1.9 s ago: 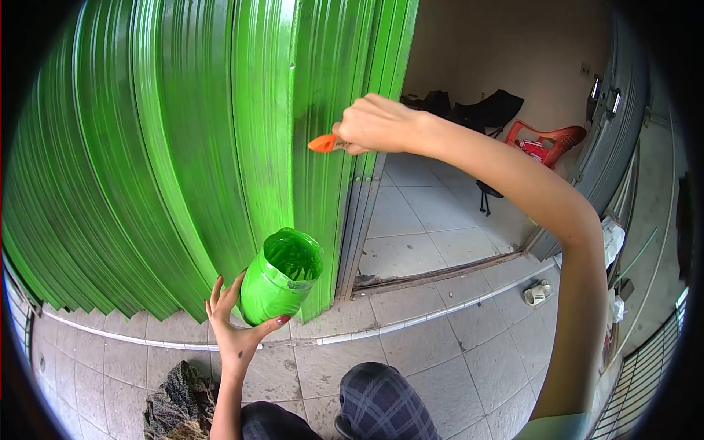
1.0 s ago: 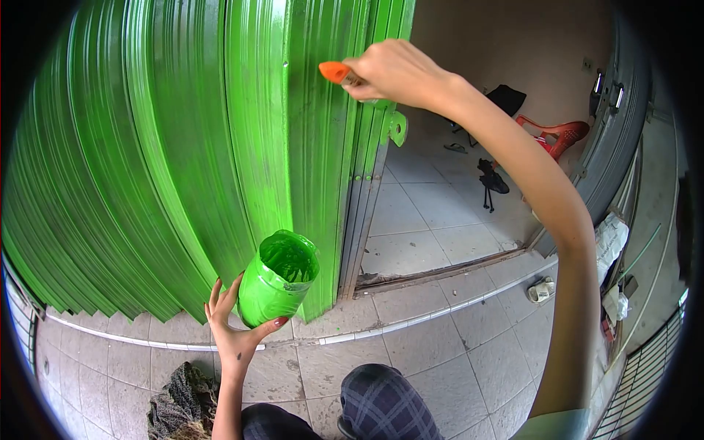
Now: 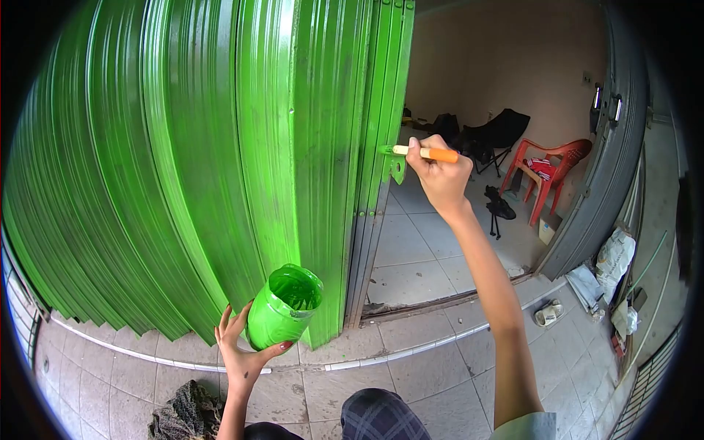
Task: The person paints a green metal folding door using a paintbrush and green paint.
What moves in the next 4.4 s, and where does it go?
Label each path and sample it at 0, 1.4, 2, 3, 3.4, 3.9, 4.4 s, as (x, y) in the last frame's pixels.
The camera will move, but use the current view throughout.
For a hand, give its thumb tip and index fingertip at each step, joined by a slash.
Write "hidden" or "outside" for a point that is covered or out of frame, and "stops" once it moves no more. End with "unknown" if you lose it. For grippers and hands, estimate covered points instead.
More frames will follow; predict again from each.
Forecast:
paintbrush with orange-tipped wooden handle: (414, 152) (393, 223) (401, 220) (396, 239) (396, 228) (379, 217) (372, 258)
right hand: (408, 138)/(423, 155) (398, 232)/(397, 224) (408, 228)/(408, 220) (398, 239)/(398, 234) (397, 233)/(397, 227) (382, 227)/(381, 220) (377, 266)/(377, 260)

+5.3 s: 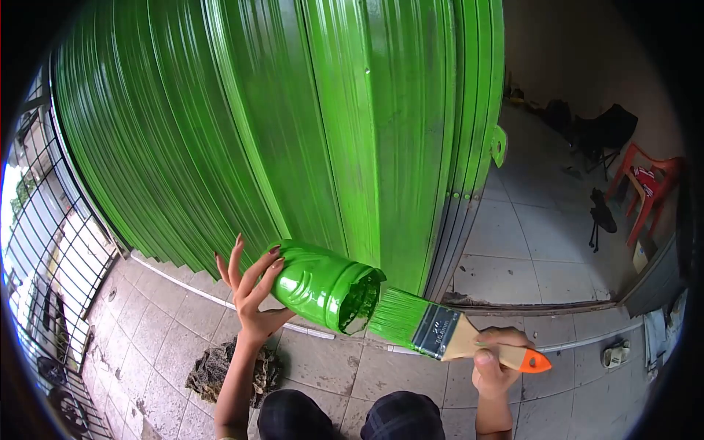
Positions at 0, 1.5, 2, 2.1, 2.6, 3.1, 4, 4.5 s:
green plastic paint container: (327, 289) (337, 296) (357, 303) (356, 303) (359, 303) (358, 304) (350, 300) (347, 301)
paintbrush with orange-tipped wooden handle: (456, 335) (397, 290) (418, 317) (415, 319) (417, 328) (419, 334) (455, 252) (443, 285)
left hand: (300, 295)/(283, 261) (334, 325)/(306, 278) (352, 331)/(332, 286) (351, 332)/(331, 287) (354, 333)/(332, 288) (353, 330)/(330, 287) (345, 332)/(319, 289) (340, 332)/(315, 290)
right hand: (472, 353)/(481, 335) (418, 279)/(411, 288) (432, 320)/(425, 307) (426, 329)/(420, 309) (425, 346)/(419, 321) (429, 338)/(418, 332) (453, 259)/(451, 255) (440, 297)/(438, 293)

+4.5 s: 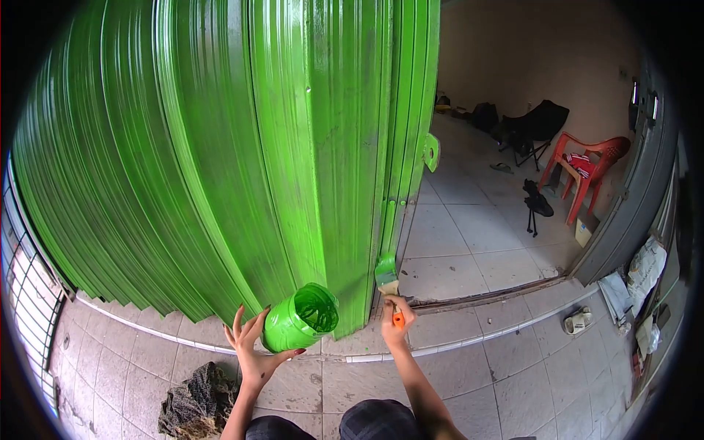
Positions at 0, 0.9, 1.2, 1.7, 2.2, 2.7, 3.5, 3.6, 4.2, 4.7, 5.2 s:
paintbrush with orange-tipped wooden handle: (391, 289) (400, 271) (422, 210) (404, 284) (404, 283) (418, 244) (406, 286) (410, 270) (397, 301) (415, 219) (414, 236)
right hand: (390, 300)/(387, 297) (400, 278)/(397, 275) (421, 223)/(416, 220) (405, 286)/(401, 284) (405, 292)/(403, 289) (419, 259)/(414, 256) (408, 295)/(404, 278) (410, 281)/(405, 265) (398, 301)/(395, 293) (424, 229)/(420, 223) (416, 247)/(412, 241)

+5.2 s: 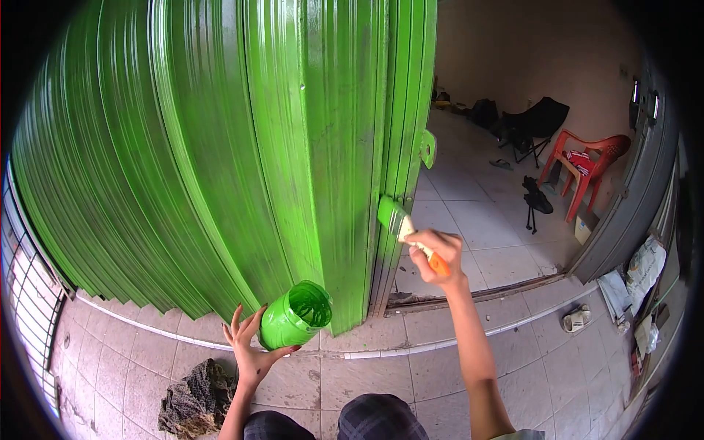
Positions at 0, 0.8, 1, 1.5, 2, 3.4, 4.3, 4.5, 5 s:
paintbrush with orange-tipped wooden handle: (409, 233) (411, 217) (423, 184) (415, 186) (425, 116) (406, 266) (417, 253) (415, 247) (401, 290)
right hand: (412, 244)/(407, 238) (416, 226)/(412, 222) (428, 199)/(422, 193) (419, 192)/(416, 190) (428, 114)/(422, 114) (407, 275)/(408, 274) (419, 266)/(418, 263) (415, 264)/(415, 260) (403, 291)/(400, 291)

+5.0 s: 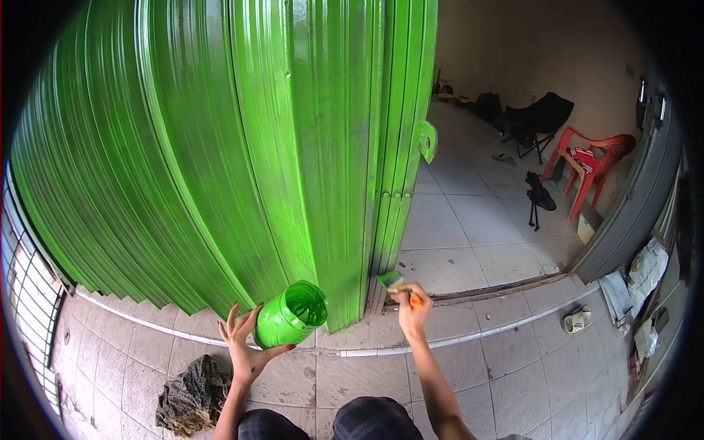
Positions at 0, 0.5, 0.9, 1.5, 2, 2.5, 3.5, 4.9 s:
green plastic paint container: (290, 316) (289, 315) (288, 316) (289, 317) (293, 314) (254, 313) (200, 324) (239, 314)
paintbrush with orange-tipped wooden handle: (399, 289) (406, 251) (395, 306) (407, 286) (454, 208) (457, 210) (482, 163) (429, 274)
left hand: (292, 349)/(259, 311) (291, 348)/(258, 310) (289, 348)/(255, 310) (290, 347)/(258, 310) (295, 348)/(260, 309) (265, 348)/(220, 310) (213, 372)/(181, 317) (231, 341)/(189, 293)
right hand: (402, 291)/(398, 290) (406, 267)/(404, 263) (398, 308)/(395, 308) (415, 292)/(412, 287) (466, 223)/(463, 208) (476, 225)/(469, 214) (502, 157)/(487, 150) (466, 272)/(447, 261)

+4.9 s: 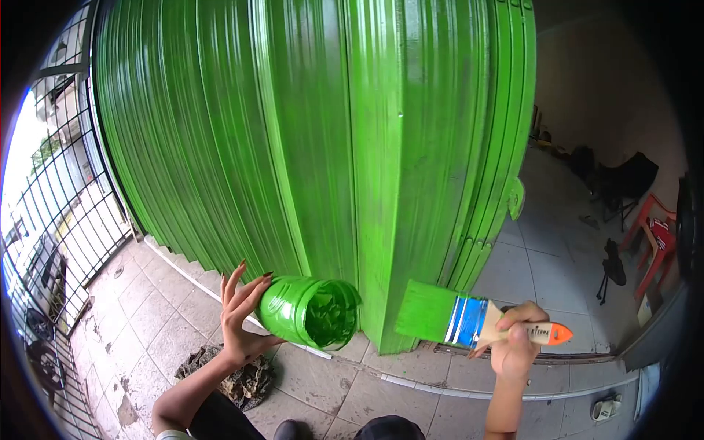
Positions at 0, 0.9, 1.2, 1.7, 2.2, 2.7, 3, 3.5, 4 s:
green plastic paint container: (308, 312) (329, 315) (331, 317) (336, 317) (348, 309) (375, 316) (379, 314) (387, 311) (338, 317)
paintbrush with orange-tipped wooden handle: (484, 324) (459, 371) (452, 368) (427, 353) (445, 334) (450, 349) (443, 371) (558, 266) (542, 198)
left hand: (291, 332)/(268, 281) (312, 303)/(280, 291) (319, 310)/(284, 294) (321, 309)/(297, 289) (343, 313)/(318, 275) (365, 348)/(356, 293) (369, 347)/(360, 294) (382, 347)/(366, 290) (341, 354)/(320, 306)
right hand: (515, 331)/(503, 318) (482, 386)/(463, 359) (455, 380)/(434, 360) (404, 357)/(399, 346) (434, 333)/(421, 328) (434, 359)/(435, 330) (445, 375)/(433, 360) (564, 272)/(566, 253) (556, 198)/(557, 190)

